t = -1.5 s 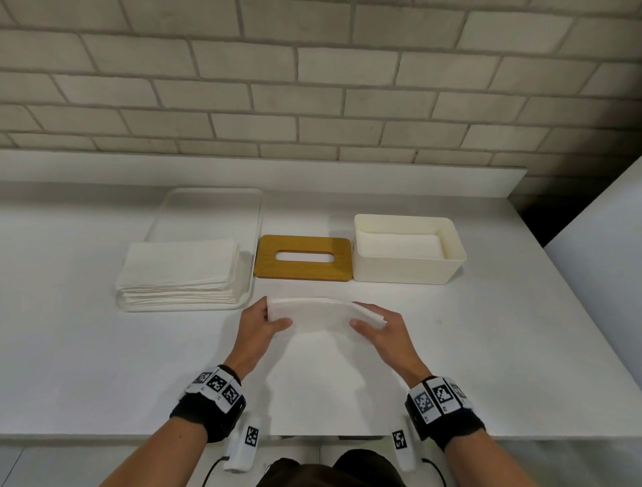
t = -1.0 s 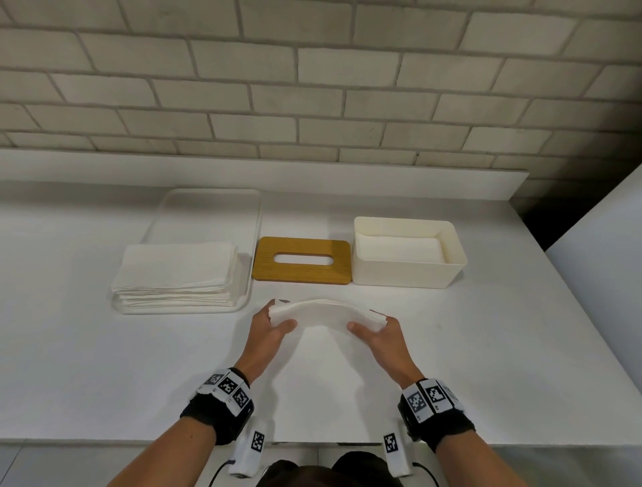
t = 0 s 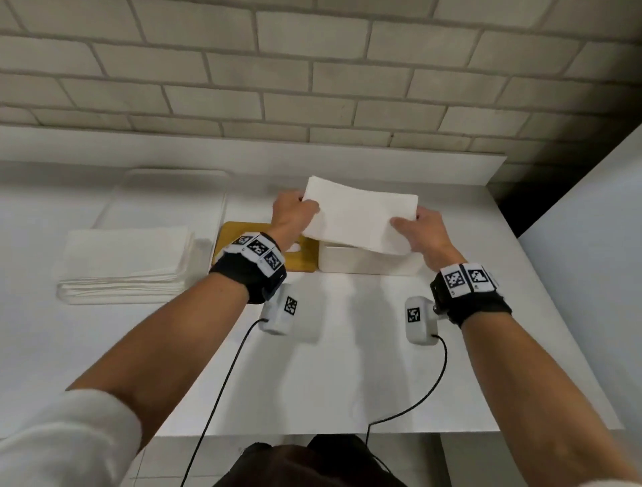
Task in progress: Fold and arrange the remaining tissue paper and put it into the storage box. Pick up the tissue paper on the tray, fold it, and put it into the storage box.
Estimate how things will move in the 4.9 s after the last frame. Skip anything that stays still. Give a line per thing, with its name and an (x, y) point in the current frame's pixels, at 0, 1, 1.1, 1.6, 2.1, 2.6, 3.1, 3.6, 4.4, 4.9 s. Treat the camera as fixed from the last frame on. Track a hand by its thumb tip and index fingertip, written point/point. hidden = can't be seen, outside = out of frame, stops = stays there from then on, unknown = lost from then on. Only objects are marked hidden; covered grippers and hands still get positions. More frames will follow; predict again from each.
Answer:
thin stack of white tissues: (359, 216) (376, 235) stops
thick stack of white tissues: (126, 255) (126, 255) (126, 255) (126, 255) (126, 255) (126, 252) (120, 254) (121, 251) (231, 243) (300, 294)
left hand: (315, 208)/(316, 204) (348, 234)/(345, 230) (346, 236)/(343, 233) (266, 206)/(272, 209) (85, 241)/(67, 239) (97, 258)/(70, 257) (96, 258)/(71, 256) (93, 258)/(71, 256) (140, 193)/(205, 233) (269, 310)/(262, 278)
right hand: (394, 220)/(392, 213) (400, 234)/(401, 232) (398, 240)/(400, 237) (337, 204)/(337, 224) (168, 239)/(176, 242) (144, 242)/(168, 247) (157, 248)/(163, 251) (133, 249)/(160, 250) (273, 243)/(281, 240) (328, 312)/(336, 284)

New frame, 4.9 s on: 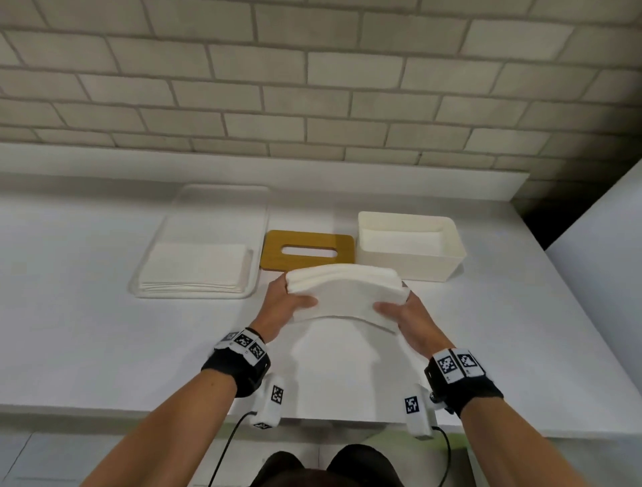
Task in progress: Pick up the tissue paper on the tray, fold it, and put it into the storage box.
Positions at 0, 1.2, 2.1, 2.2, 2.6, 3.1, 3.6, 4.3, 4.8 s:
thick stack of white tissues: (345, 291) (343, 291) (343, 286) (343, 287) (344, 285) (414, 222) (416, 230) (409, 238) (402, 234)
left hand: (317, 305)/(309, 277) (314, 298)/(305, 270) (301, 295)/(298, 265) (302, 293)/(301, 265) (300, 284)/(299, 261) (368, 218)/(360, 204) (377, 223)/(371, 205) (376, 241)/(385, 234) (340, 204)/(345, 188)
right hand: (371, 307)/(377, 284) (365, 312)/(371, 286) (375, 307)/(379, 271) (377, 301)/(373, 282) (377, 296)/(378, 276) (449, 229)/(449, 226) (446, 234)/(451, 228) (436, 241)/(427, 245) (394, 203)/(395, 203)

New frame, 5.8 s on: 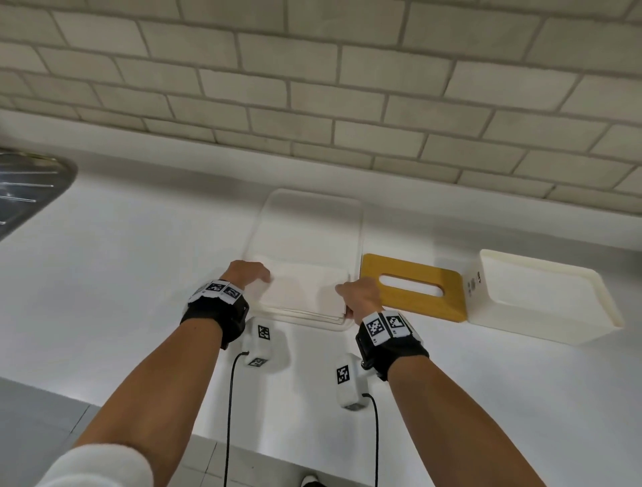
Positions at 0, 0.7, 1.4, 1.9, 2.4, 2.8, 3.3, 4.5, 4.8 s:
thick stack of white tissues: (304, 290) (391, 257) (493, 355) (479, 364) (489, 371) (493, 373) (487, 363) (483, 350) (479, 347)
left hand: (271, 279)/(259, 276) (369, 242)/(373, 233) (445, 366)/(443, 329) (416, 376)/(417, 327) (410, 370)/(434, 329) (410, 364)/(449, 329) (419, 356)/(422, 326) (418, 351)/(416, 302) (421, 344)/(417, 316)
right hand: (337, 289)/(341, 295) (423, 278)/(408, 282) (518, 382)/(524, 356) (506, 400)/(507, 362) (520, 394)/(530, 351) (519, 389)/(522, 353) (532, 384)/(523, 352) (522, 371)/(532, 325) (518, 359)/(514, 339)

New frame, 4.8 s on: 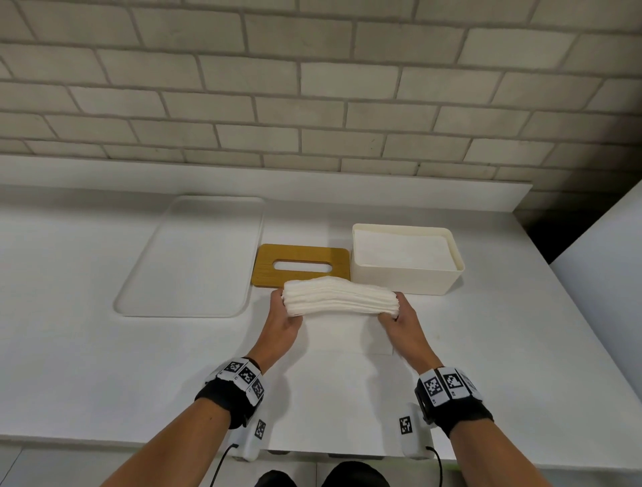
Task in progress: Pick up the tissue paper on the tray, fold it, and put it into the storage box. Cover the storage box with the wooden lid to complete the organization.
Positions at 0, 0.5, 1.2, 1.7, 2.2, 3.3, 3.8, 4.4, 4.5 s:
thick stack of white tissues: (340, 305) (340, 304) (406, 232) (410, 244) stops
left hand: (300, 313)/(294, 289) (306, 317)/(292, 287) (363, 232)/(350, 214) (372, 239)/(363, 220) (368, 252)/(380, 235) (336, 219)/(337, 204) (265, 257)/(266, 264) (255, 257)/(255, 266) (256, 258)/(254, 266)
right hand: (380, 311)/(378, 295) (375, 316)/(377, 295) (447, 234)/(443, 230) (443, 246)/(449, 239) (440, 246)/(424, 235) (394, 209)/(390, 202) (320, 269)/(330, 263) (325, 269)/(333, 268) (331, 265)/(337, 266)

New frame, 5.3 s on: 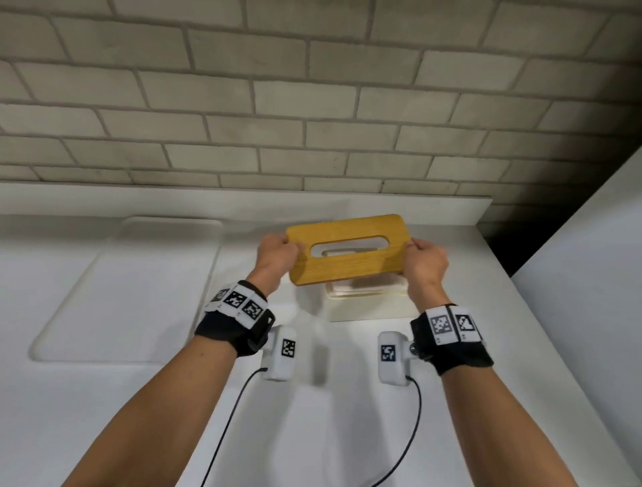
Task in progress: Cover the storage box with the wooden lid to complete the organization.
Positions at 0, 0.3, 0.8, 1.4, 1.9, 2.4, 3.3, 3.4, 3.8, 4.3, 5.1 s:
thick stack of white tissues: (367, 284) (367, 284) (367, 284) (318, 276) (282, 279) (276, 280) (276, 280) (276, 280) (276, 280) (278, 279) (279, 275)
slotted wooden lid: (349, 248) (386, 264) (379, 270) (320, 278) (279, 280) (272, 280) stops
cream storage box: (370, 296) (370, 296) (378, 300) (320, 308) (279, 312) (274, 313) stops
left hand: (301, 245)/(304, 244) (342, 258)/(337, 264) (332, 261)/(327, 266) (276, 271)/(271, 269) (234, 275)/(225, 269) (234, 264)/(232, 265) (257, 282)/(258, 288) (248, 285)/(254, 286) (275, 279)/(269, 277) (273, 276)/(267, 272) (250, 273)/(257, 269)
right hand: (413, 246)/(405, 245) (445, 266)/(429, 266) (434, 271)/(431, 276) (377, 278)/(382, 278) (335, 279)/(338, 277) (311, 268)/(314, 269) (287, 275)/(287, 273) (282, 280)/(286, 275) (286, 270)/(289, 272) (290, 271)/(296, 271) (309, 271)/(305, 269)

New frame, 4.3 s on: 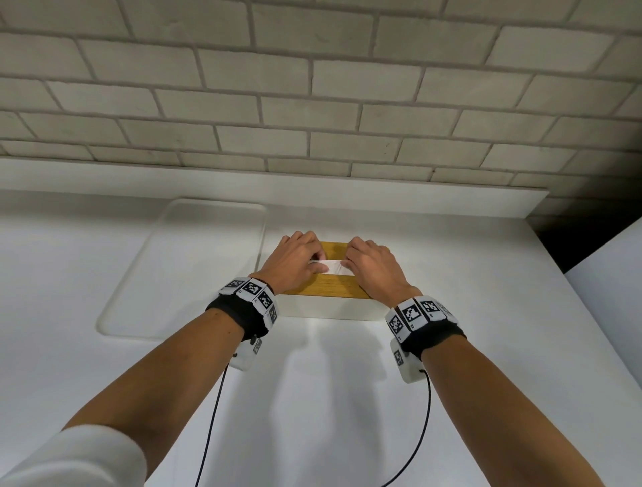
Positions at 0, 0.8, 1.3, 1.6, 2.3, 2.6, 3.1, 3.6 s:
left hand: (328, 264)/(321, 260) (304, 260)/(310, 256) (305, 254)/(307, 257) (322, 270)/(305, 259) (312, 265)/(306, 260) (307, 256)/(308, 263) (303, 253)/(306, 259) (281, 257)/(282, 240)
right hand: (345, 259)/(350, 260) (364, 260)/(358, 258) (366, 259)/(363, 258) (353, 268)/(367, 258) (366, 263)/(370, 272) (365, 261)/(365, 269) (364, 258)/(364, 268) (391, 257)/(382, 264)

